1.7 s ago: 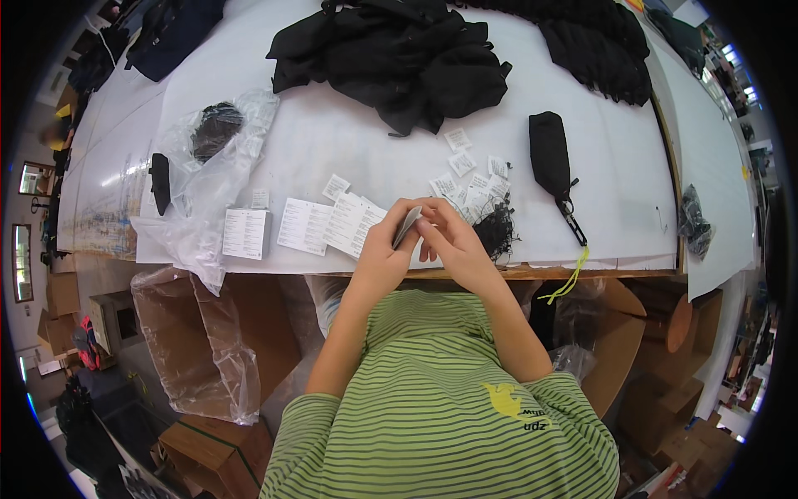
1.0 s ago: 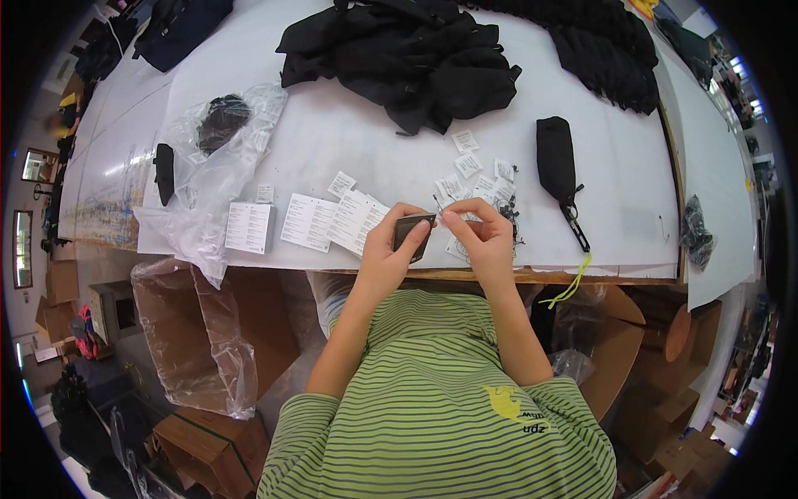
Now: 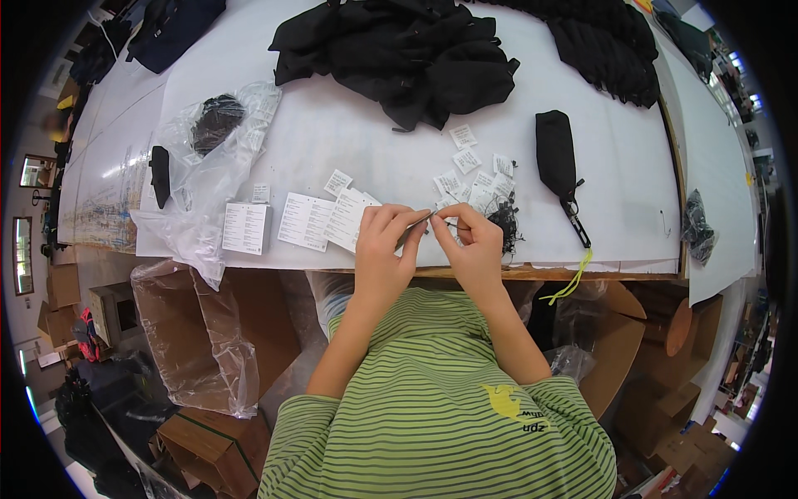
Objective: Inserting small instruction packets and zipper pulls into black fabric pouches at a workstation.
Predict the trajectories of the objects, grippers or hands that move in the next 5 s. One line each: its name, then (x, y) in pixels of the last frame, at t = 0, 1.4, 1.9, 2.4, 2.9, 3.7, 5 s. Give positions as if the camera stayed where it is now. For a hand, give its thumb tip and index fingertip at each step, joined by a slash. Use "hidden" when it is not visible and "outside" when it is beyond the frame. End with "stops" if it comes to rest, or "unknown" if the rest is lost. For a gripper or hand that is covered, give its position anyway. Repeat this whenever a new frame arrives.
dark hang tag bundle: (413, 227) (449, 218) (449, 217) (459, 197) (457, 211) (453, 237) (463, 242)
black fabric zipper pouch: (401, 102) (387, 82) (387, 77) (393, 158) (398, 192) (392, 201) (409, 185)
black tag string: (430, 220) (423, 225) (424, 226) hidden hidden (444, 241) hidden
left hand: (423, 226)/(424, 213) (411, 105)/(405, 99) (413, 99)/(409, 95) (433, 201)/(432, 192) (426, 241)/(424, 230) (415, 242)/(413, 237) (464, 252)/(458, 237)
right hand: (435, 221)/(440, 220) (465, 220)/(463, 224) (468, 220)/(464, 224) (459, 207)/(460, 206) (440, 247)/(444, 237) (473, 244)/(476, 233) (472, 253)/(477, 250)

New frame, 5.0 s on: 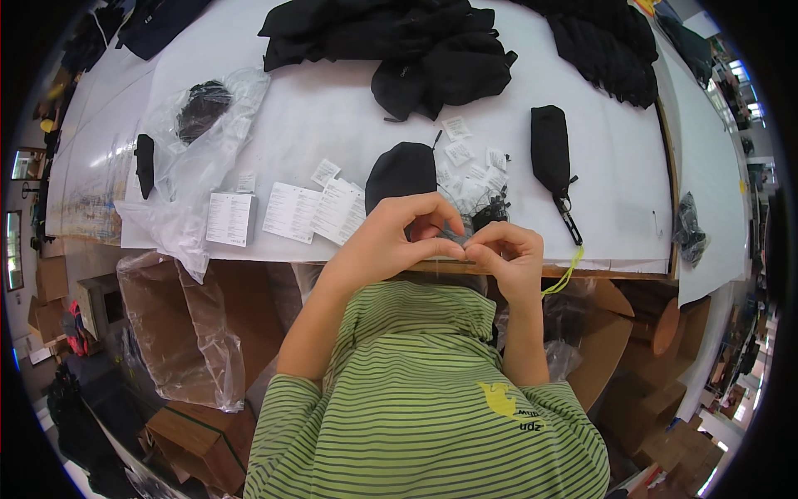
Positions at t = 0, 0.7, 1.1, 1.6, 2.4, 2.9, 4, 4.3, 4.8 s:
dark hang tag bundle: (454, 237) (492, 214) (529, 179) (497, 214) (549, 196) (614, 207) (439, 281) hidden hidden
black fabric zipper pouch: (401, 178) (426, 201) (434, 184) (434, 187) (433, 173) (436, 184) (438, 297) (438, 296) (436, 282)
black tag string: hidden (499, 217) (535, 198) (528, 200) (516, 183) (577, 190) hidden hidden hidden
left hand: (456, 248)/(450, 232) (429, 195)/(460, 188) (420, 185)/(423, 163) (416, 192)/(418, 181) (412, 178)/(413, 167) (410, 192)/(410, 178) (442, 307)/(440, 289) (432, 304)/(431, 288) (441, 171)/(427, 162)
right hand: (464, 248)/(469, 245) (518, 206)/(515, 214) (568, 193)/(563, 199) (553, 192)/(552, 196) (547, 197)/(556, 193) (613, 213)/(610, 208) (459, 292)/(468, 293) (455, 307)/(460, 292) (465, 310)/(474, 292)

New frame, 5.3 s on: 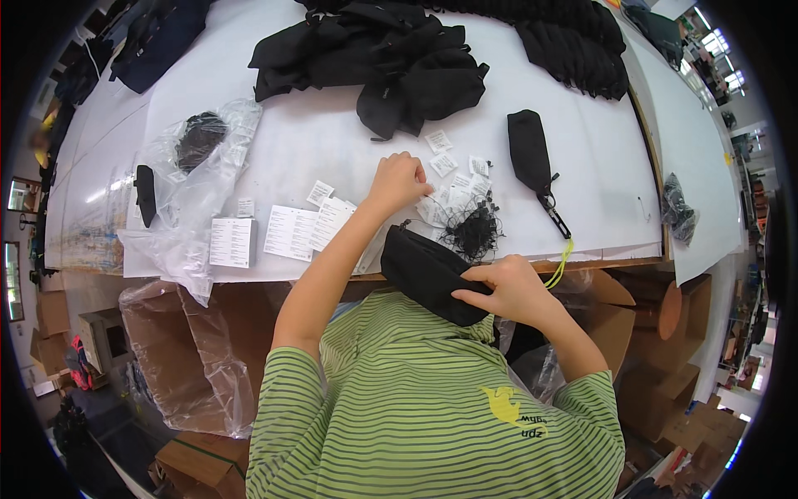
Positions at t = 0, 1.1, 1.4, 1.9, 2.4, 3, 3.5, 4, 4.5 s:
dark hang tag bundle: hidden (432, 229) (402, 210) hidden hidden hidden hidden hidden hidden
black fabric zipper pouch: (433, 274) (418, 223) (372, 205) (382, 197) (430, 233) (436, 232) (397, 185) (413, 199) (395, 178)
left hand: (429, 190)/(416, 180) (407, 226)/(398, 208) (368, 225)/(397, 208) (396, 216)/(397, 201) (432, 239)/(426, 222) (444, 234)/(438, 215) (394, 179)/(402, 178) (414, 203)/(420, 189) (370, 183)/(388, 171)
right hand: (459, 295)/(466, 283) (467, 261)/(455, 244) (426, 256)/(423, 225) (417, 246)/(423, 223) (488, 193)/(459, 188) (474, 201)/(479, 196) (428, 265)/(438, 263) (438, 237)/(442, 231) (433, 257)/(441, 223)

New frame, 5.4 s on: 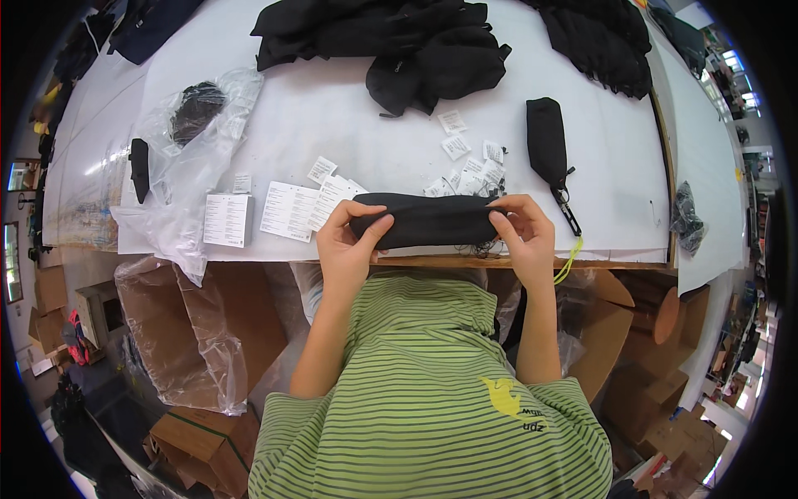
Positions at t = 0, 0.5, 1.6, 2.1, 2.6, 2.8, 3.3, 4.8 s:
black fabric zipper pouch: (426, 220) (567, 138) (544, 143) stops
thread snips with yellow cord: (570, 218) (570, 218) (601, 237) (631, 234) stops
dark hang tag bundle: hidden hidden hidden (360, 235) (425, 255) (412, 239) (408, 242) (433, 193)
black tag string: hidden hidden hidden hidden (440, 206) (452, 203) (439, 224) (423, 179)
left hand: (389, 218)/(381, 211) (355, 224)/(343, 198) (332, 224)/(307, 194) (338, 238)/(332, 226) (442, 268)/(414, 229) (433, 253)/(411, 221) (420, 237)/(414, 224) (410, 190)/(409, 188)
right hand: (493, 215)/(497, 206) (595, 180)/(599, 184) (596, 252)/(608, 251) (544, 190)/(547, 179) (454, 186)/(458, 179) (464, 189)/(468, 190) (440, 237)/(447, 233) (444, 215)/(449, 210)

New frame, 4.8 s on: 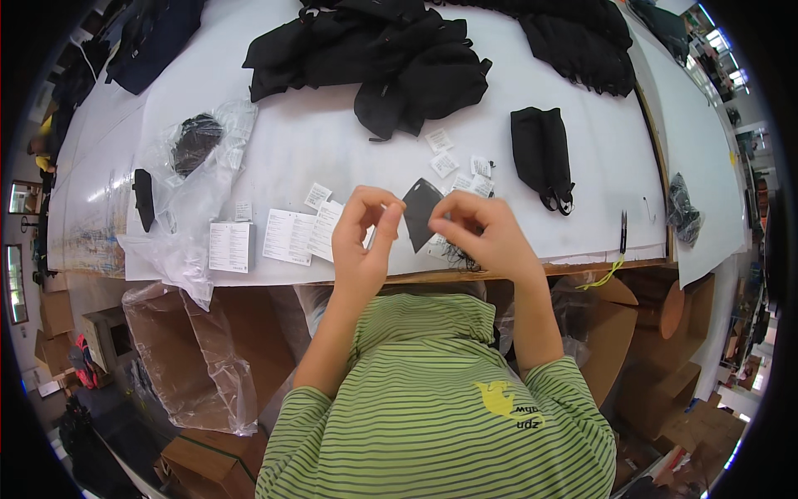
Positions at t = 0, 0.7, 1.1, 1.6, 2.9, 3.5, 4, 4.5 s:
dark hang tag bundle: (421, 212) (483, 244) (481, 183) hidden hidden hidden (482, 165) (484, 249)
black fabric zipper pouch: (389, 109) (396, 104) (453, 154) (444, 177) (434, 192) (442, 188) (467, 197) (493, 312)
black tag string: (411, 200) (490, 221) (473, 196) hidden (417, 249) (428, 232) (498, 135) (540, 242)
left hand: (399, 211)/(398, 209) (425, 131)/(412, 124) (452, 196)/(451, 185) (428, 228)/(428, 219) (424, 253)/(418, 251) (425, 237)/(420, 238) (451, 189)/(455, 157) (470, 300)/(470, 275)
right hand: (433, 232)/(438, 227) (508, 222)/(506, 222) (473, 209)/(475, 205) (443, 233)/(444, 223) (438, 235)/(442, 242) (431, 223)/(443, 233) (532, 118)/(512, 136) (582, 199)/(565, 229)

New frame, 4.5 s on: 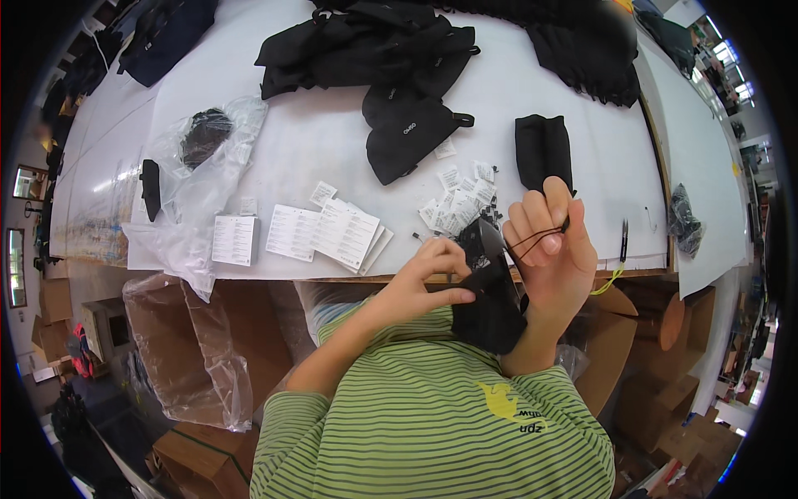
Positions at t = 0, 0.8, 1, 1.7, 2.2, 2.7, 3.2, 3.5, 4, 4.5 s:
dark hang tag bundle: (481, 243) (505, 230) (503, 228) (469, 231) (421, 282) (464, 244) (546, 213) (525, 197) (496, 212) (476, 199)
black fabric zipper pouch: (489, 306) (478, 298) (483, 301) (471, 293) (434, 338) (413, 293) (389, 283) (403, 286) (425, 310) (427, 310)
black tag string: (536, 237) (557, 216) (556, 214) hidden hidden hidden (505, 212) (503, 227) (499, 249) (481, 252)
left hand: (468, 299)/(468, 275) (462, 295)/(474, 286) (467, 295)/(474, 285) (451, 306)/(450, 293) (398, 376)/(429, 347) (379, 317)/(396, 271) (364, 298)/(359, 285) (384, 300)/(376, 284) (405, 319)/(399, 305) (414, 320)/(408, 304)
right hand: (577, 195)/(561, 225) (595, 181)/(585, 204) (592, 180)/(582, 199) (453, 239)/(425, 228) (419, 313)/(398, 268) (451, 260)/(444, 226) (528, 215)/(528, 201) (527, 204)/(522, 196) (505, 199)/(491, 206) (487, 197)/(465, 212)

